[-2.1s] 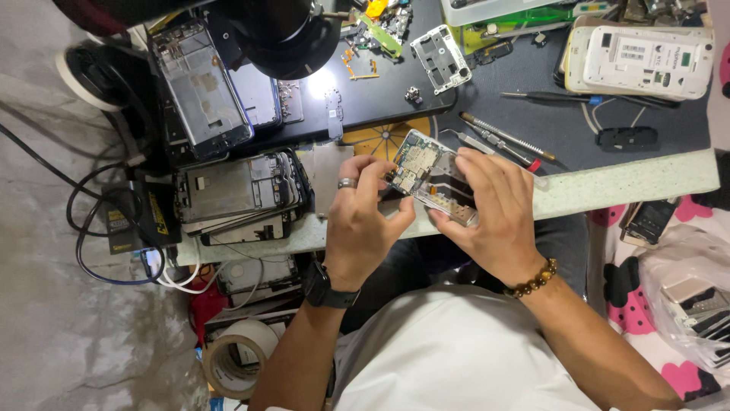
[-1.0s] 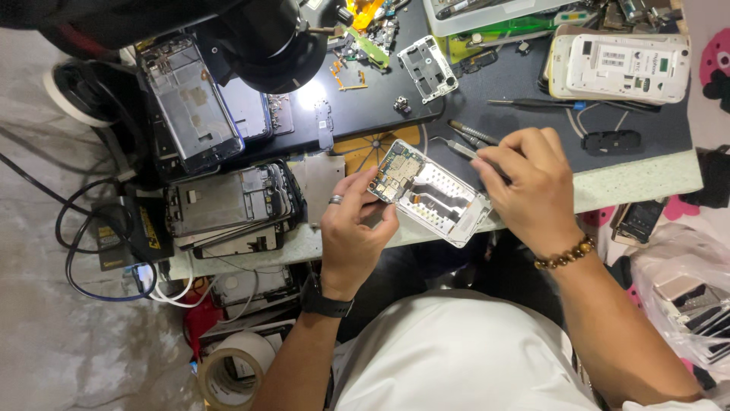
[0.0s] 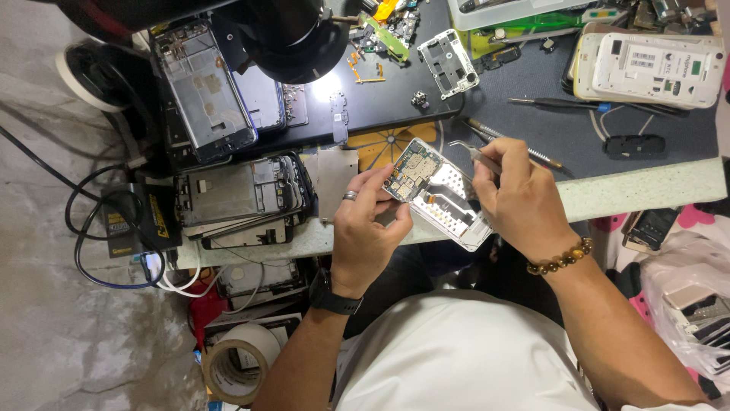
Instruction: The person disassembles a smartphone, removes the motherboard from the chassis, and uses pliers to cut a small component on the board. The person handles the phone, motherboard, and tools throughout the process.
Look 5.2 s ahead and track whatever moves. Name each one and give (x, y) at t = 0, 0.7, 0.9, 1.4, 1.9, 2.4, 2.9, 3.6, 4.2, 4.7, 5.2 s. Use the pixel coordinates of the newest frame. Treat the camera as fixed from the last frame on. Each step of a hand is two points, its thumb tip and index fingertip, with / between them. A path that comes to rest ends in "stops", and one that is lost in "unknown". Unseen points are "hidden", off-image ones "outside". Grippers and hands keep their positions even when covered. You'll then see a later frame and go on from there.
white smartphone chassis: (440, 194) (438, 194) (438, 194) (438, 195) (438, 195) (436, 195) (437, 196) (444, 200) (444, 207) (444, 211) (442, 213)
curved metal tweezers: (485, 160) (466, 167) (465, 168) (465, 167) (464, 168) (459, 166) (473, 165) stops
right hand: (476, 169)/(493, 154) (463, 171)/(468, 168) (463, 171)/(467, 168) (461, 170)/(466, 169) (464, 171)/(465, 168) (459, 172)/(463, 170) (469, 171)/(475, 166) (456, 174)/(449, 145) (458, 173)/(441, 156) (459, 176)/(440, 159) (464, 180)/(438, 160)

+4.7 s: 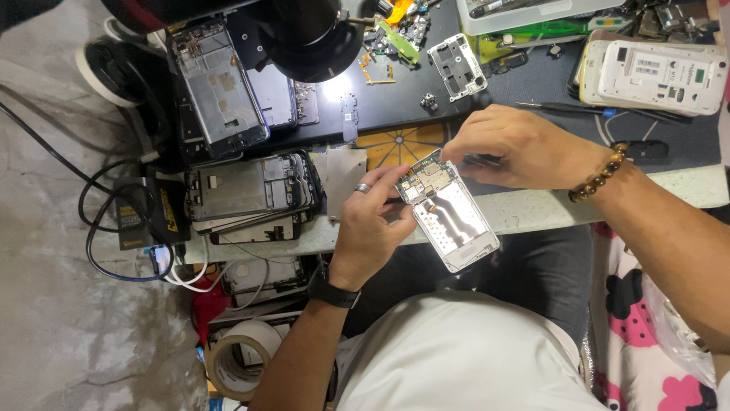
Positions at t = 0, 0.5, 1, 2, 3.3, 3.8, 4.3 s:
right hand: (464, 175)/(445, 158) (469, 180)/(444, 159) (475, 160)/(473, 147) (468, 161)/(457, 157) (463, 162)/(455, 154) (466, 156)/(455, 149) (464, 154)/(460, 159)

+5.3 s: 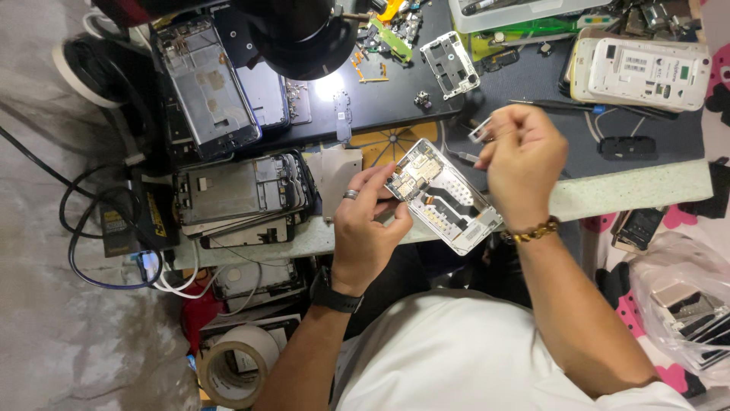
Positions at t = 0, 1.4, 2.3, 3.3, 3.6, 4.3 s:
white smartphone chassis: (444, 196) (425, 190) (463, 219) stops
green phone motherboard: (414, 171) (396, 164) (440, 173) (455, 179) stops
left hand: (404, 203)/(394, 162) (394, 196)/(379, 154) (421, 174)/(424, 154) (438, 157)/(440, 141) (445, 155)/(445, 152) (452, 153)/(451, 148)
right hand: (497, 110)/(489, 117) (444, 222)/(455, 174) (460, 176)/(446, 161) (477, 182)/(464, 170) (473, 188)/(463, 175) (478, 187)/(473, 166)

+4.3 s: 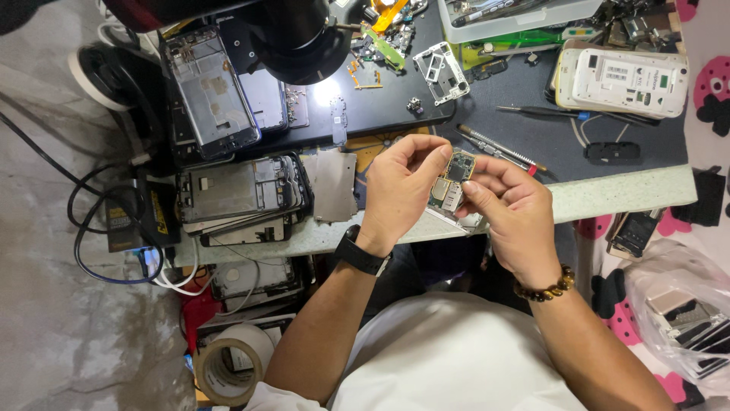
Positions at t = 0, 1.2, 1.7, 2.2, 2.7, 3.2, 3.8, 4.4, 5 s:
green phone motherboard: (452, 180) (462, 158) (465, 149) (466, 149) (464, 153) (464, 157) stops
left hand: (445, 151)/(444, 146) (435, 157)/(433, 136) (435, 151)/(434, 134) (436, 150)/(439, 129) (436, 144)/(439, 131) (433, 142)/(438, 133) (433, 139)/(438, 132) stops
right hand: (470, 184)/(466, 164) (491, 164)/(490, 158) (488, 169)/(492, 164) (492, 162)/(483, 169) (488, 168)/(479, 175) (482, 174)/(473, 185) (478, 180)/(469, 192) (477, 181)/(469, 195) (472, 182)/(464, 196)

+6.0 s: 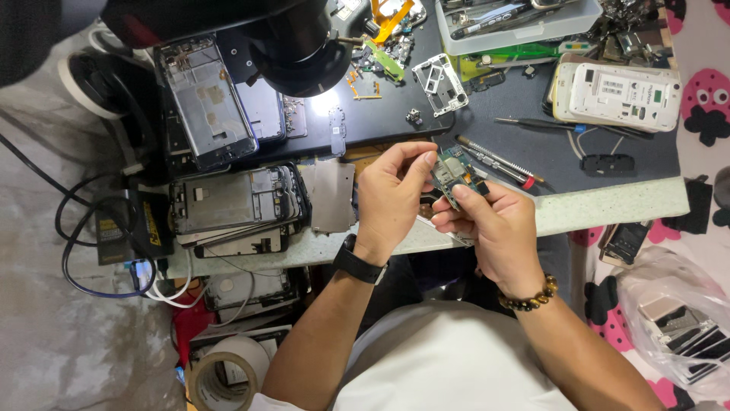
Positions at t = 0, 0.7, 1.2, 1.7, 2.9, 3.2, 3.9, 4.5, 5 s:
green phone motherboard: (456, 176) (447, 168) (438, 171) (432, 170) (433, 164) (433, 163) (434, 161) (434, 161) (428, 158)
left hand: (431, 155)/(434, 147) (418, 177)/(415, 159) (415, 186)/(409, 164) (414, 184)/(406, 162) (405, 182)/(403, 159) (406, 181)/(403, 155) (407, 183)/(404, 157) (406, 184)/(402, 159) (405, 184)/(401, 167)
right hand: (463, 188)/(448, 191) (483, 163)/(471, 165) (470, 160)/(459, 164) (458, 153)/(452, 156) (465, 164)/(458, 158) (466, 162)/(458, 156) (468, 162)/(459, 156) (469, 161)/(462, 152) (469, 162)/(454, 137)

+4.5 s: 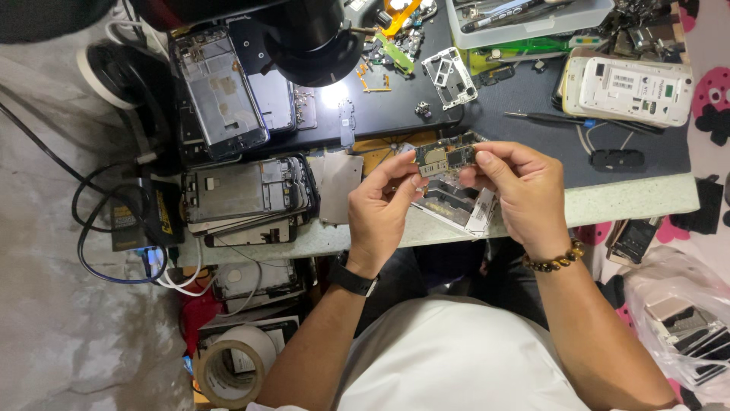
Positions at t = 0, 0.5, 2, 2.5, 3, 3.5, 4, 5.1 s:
white smartphone chassis: (451, 199) (451, 199) (451, 199) (451, 199) (451, 199) (454, 195) (448, 177) (447, 181)
green phone motherboard: (446, 155) (441, 152) (434, 157) (436, 158) (403, 143) (398, 143) (406, 148) (423, 153)
left hand: (417, 178)/(414, 153) (417, 178)/(414, 161) (417, 168)/(411, 148) (419, 171)/(412, 147) (381, 163)/(379, 150) (381, 164)/(375, 151) (389, 167)/(384, 154) (404, 173)/(399, 156)
right hand: (482, 156)/(475, 147) (482, 156)/(468, 132) (472, 161)/(467, 142) (470, 164)/(464, 151) (484, 159)/(478, 145) (471, 236)/(500, 183) (468, 214)/(495, 167) (467, 213)/(493, 189)

